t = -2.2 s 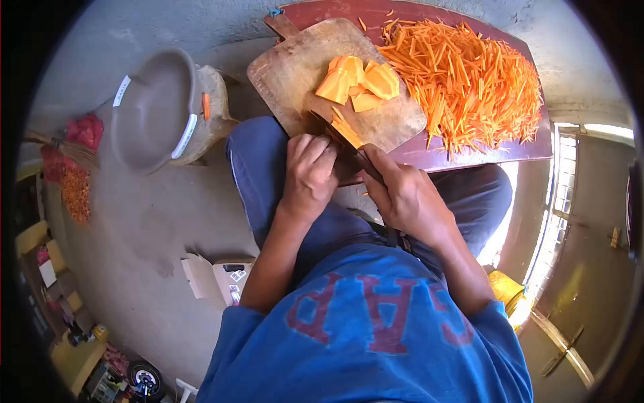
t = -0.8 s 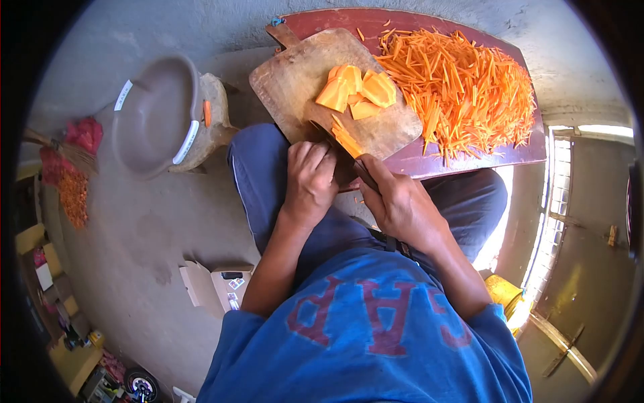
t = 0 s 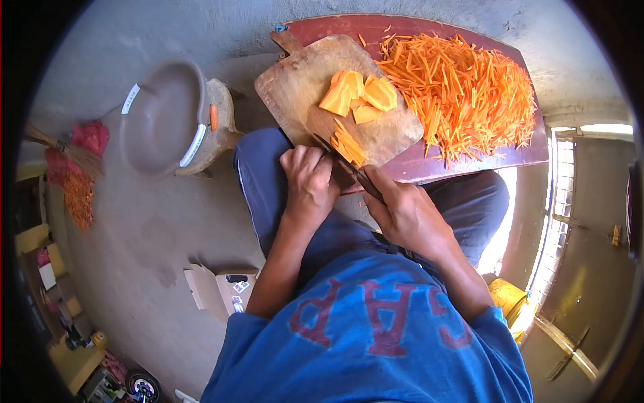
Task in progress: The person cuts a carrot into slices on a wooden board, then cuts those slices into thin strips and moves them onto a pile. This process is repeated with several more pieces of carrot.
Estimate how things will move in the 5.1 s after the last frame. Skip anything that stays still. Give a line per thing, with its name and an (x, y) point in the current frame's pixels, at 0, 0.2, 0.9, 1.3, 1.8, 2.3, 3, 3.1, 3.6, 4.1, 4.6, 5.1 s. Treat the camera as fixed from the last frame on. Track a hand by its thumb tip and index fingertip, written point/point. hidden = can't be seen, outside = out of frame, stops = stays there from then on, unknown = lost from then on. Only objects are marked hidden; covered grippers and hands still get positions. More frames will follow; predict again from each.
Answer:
dark-bladed cleaver: (347, 164) (359, 161) (371, 160) (372, 161) (367, 160) (356, 155) (356, 151) (359, 157) (362, 154) (346, 153) (351, 156) (345, 150)
bunch of sliced carrot: (344, 150) (345, 148) (345, 150) (352, 152) (348, 149) (350, 140) (351, 135) (351, 140) (345, 142) (347, 138) stops
left hand: (328, 169)/(333, 157) (331, 165)/(334, 153) (338, 161)/(340, 143) (345, 162)/(347, 144) (338, 162)/(343, 148) (336, 158)/(343, 151) (337, 161)/(342, 148) (337, 163)/(339, 149) (334, 160)/(338, 151) stops
right hand: (369, 201)/(365, 170) (381, 200)/(379, 168) (387, 194)/(386, 169) (389, 200)/(389, 169) (381, 194)/(379, 166) (371, 191)/(369, 166) (373, 190)/(370, 165) (376, 191)/(375, 164) (378, 191)/(377, 163) (362, 190)/(362, 166) (364, 190)/(366, 165) (359, 181)/(361, 162)

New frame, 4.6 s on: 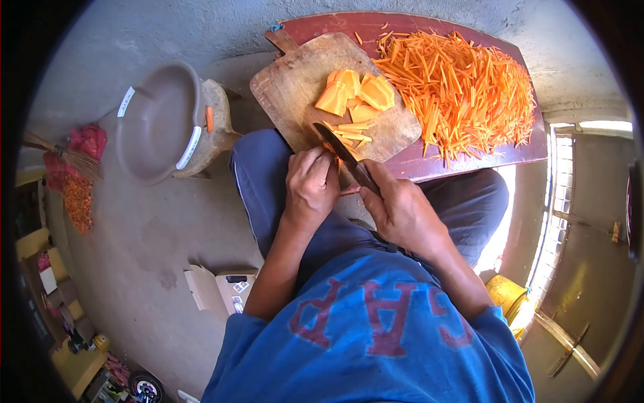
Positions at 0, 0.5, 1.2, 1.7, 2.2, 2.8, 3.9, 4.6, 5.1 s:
dark-bladed cleaver: (348, 158) (342, 152) (414, 169) (369, 171) (386, 174) (468, 109) (456, 117) (410, 153) (354, 189)
bunch of sliced carrot: (345, 139) (349, 136) (347, 144) (348, 146) (369, 138) (440, 84) hidden hidden hidden
stack of carrot slices: (333, 99) (333, 99) (333, 99) (333, 99) (333, 99) (333, 99) hidden (333, 96) (287, 113)
left hand: (330, 163)/(332, 153) (328, 159)/(332, 151) (338, 165)/(327, 131) (352, 138)/(331, 114) (372, 126)/(356, 110) (446, 74)/(437, 52) (438, 59)/(442, 45) (331, 106)/(329, 71) (290, 116)/(280, 92)
right hand: (362, 193)/(363, 168) (357, 184)/(359, 164) (440, 180)/(424, 179) (388, 173)/(374, 179) (403, 166)/(385, 178) (479, 119)/(471, 132) (464, 157)/(469, 143) (419, 189)/(418, 177) (381, 217)/(375, 194)

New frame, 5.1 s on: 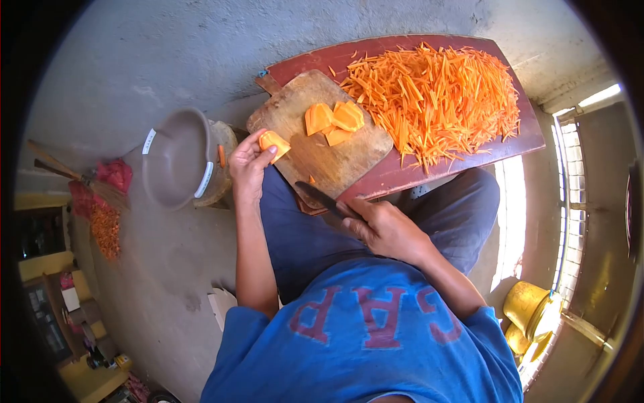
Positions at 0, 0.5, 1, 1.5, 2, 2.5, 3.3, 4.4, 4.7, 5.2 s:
dark-bladed cleaver: (325, 199) (370, 158) (337, 175) (339, 178) (329, 172) (327, 168) (321, 163) (317, 166) (316, 165) (322, 175)
stack of carrot slices: (274, 145) (318, 158) (316, 166) (313, 163) (311, 163) (312, 162) (310, 161) (316, 161) stops
left hand: (276, 147)/(268, 129) (317, 170)/(305, 149) (323, 178)/(315, 162) (320, 175)/(317, 164) (319, 175)/(318, 161) (319, 174)/(318, 160) (316, 177)/(315, 162) (313, 179)/(316, 164) (310, 183)/(314, 167) (310, 186)/(315, 168)
right hand: (350, 220)/(346, 203) (392, 185)/(394, 170) (356, 202)/(356, 187) (357, 210)/(357, 187) (347, 197)/(347, 183) (343, 194)/(343, 179) (340, 191)/(343, 180) (334, 191)/(336, 178) (334, 193)/(336, 179) (338, 199)/(338, 184)

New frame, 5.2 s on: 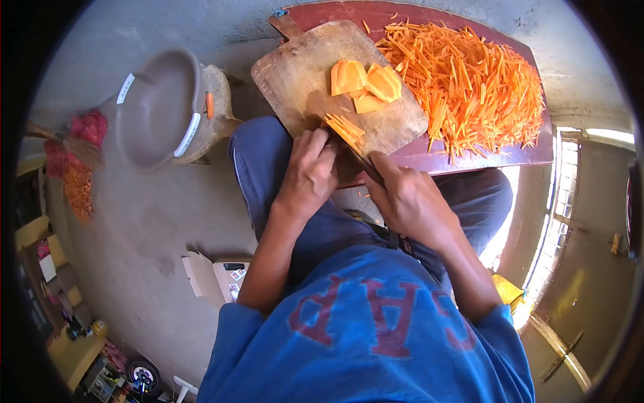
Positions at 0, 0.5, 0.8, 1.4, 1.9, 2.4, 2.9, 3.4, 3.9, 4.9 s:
dark-bladed cleaver: (354, 151) (346, 144) (342, 144) (340, 144) (351, 157) (342, 150) (344, 153) (341, 154) (343, 159) (397, 164)
left hand: (328, 158)/(339, 138) (329, 159)/(337, 141) (328, 160)/(338, 144) (325, 161)/(336, 144) (323, 160)/(333, 146) (323, 165)/(333, 148) (321, 164)/(331, 151) (317, 164)/(328, 151) (321, 162)/(327, 152) (329, 154)/(326, 119)
right hand: (371, 186)/(372, 166) (364, 181)/(364, 158) (360, 180)/(368, 167) (358, 179)/(362, 163) (369, 195)/(373, 175) (362, 187)/(364, 170) (360, 188)/(363, 169) (361, 191)/(365, 175) (361, 192)/(362, 177) (420, 174)/(406, 183)

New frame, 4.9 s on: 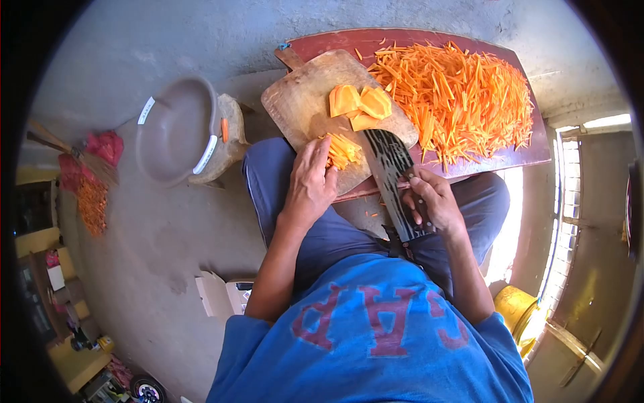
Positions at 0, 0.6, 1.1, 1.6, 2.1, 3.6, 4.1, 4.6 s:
dark-bladed cleaver: (390, 171) (370, 168) (450, 100) (456, 101) (439, 124) (409, 153) (406, 152) (391, 163)
stack of carrot slices: (341, 150) (349, 142) (420, 88) hidden hidden hidden hidden hidden
stack of carrot slices: (344, 100) (344, 100) (344, 100) (344, 100) (344, 100) (346, 98) (341, 96) (339, 154)
left hand: (331, 168)/(326, 137) (331, 155)/(344, 123) (401, 92)/(407, 71) (418, 87)/(410, 58) (423, 92)/(422, 62) (348, 111)/(352, 83) (343, 108)/(337, 82) (342, 168)/(334, 136)
right hand: (411, 178)/(400, 188) (387, 163)/(374, 174) (460, 111)/(459, 116) (462, 134)/(463, 124) (458, 159)/(459, 146) (423, 185)/(420, 171) (420, 183)/(417, 169) (409, 196)/(409, 182)

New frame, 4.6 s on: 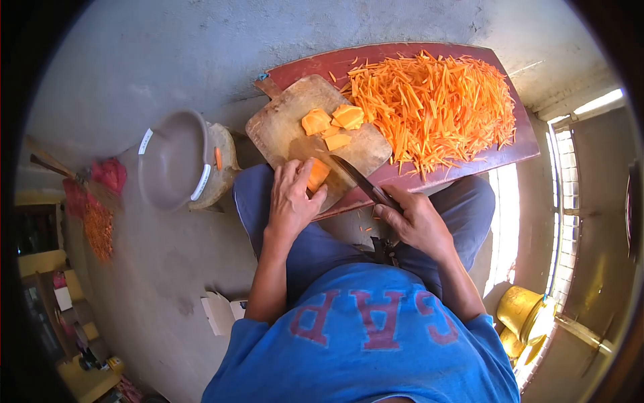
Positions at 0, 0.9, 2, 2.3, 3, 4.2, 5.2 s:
dark-bladed cleaver: (359, 179) (336, 184) (321, 173) (317, 172) (316, 175) (310, 173) (316, 180)
left hand: (320, 187)/(309, 158) (315, 187)/(315, 171) (314, 187)/(314, 170) (311, 187)/(314, 171) (306, 193)/(311, 177) (305, 194)/(313, 180) (306, 191)/(307, 178)
right hand: (378, 208)/(379, 195) (354, 215)/(355, 192) (340, 201)/(341, 186) (335, 197)/(341, 186) (334, 203)/(338, 190) (326, 199)/(330, 186) (333, 209)/(336, 194)

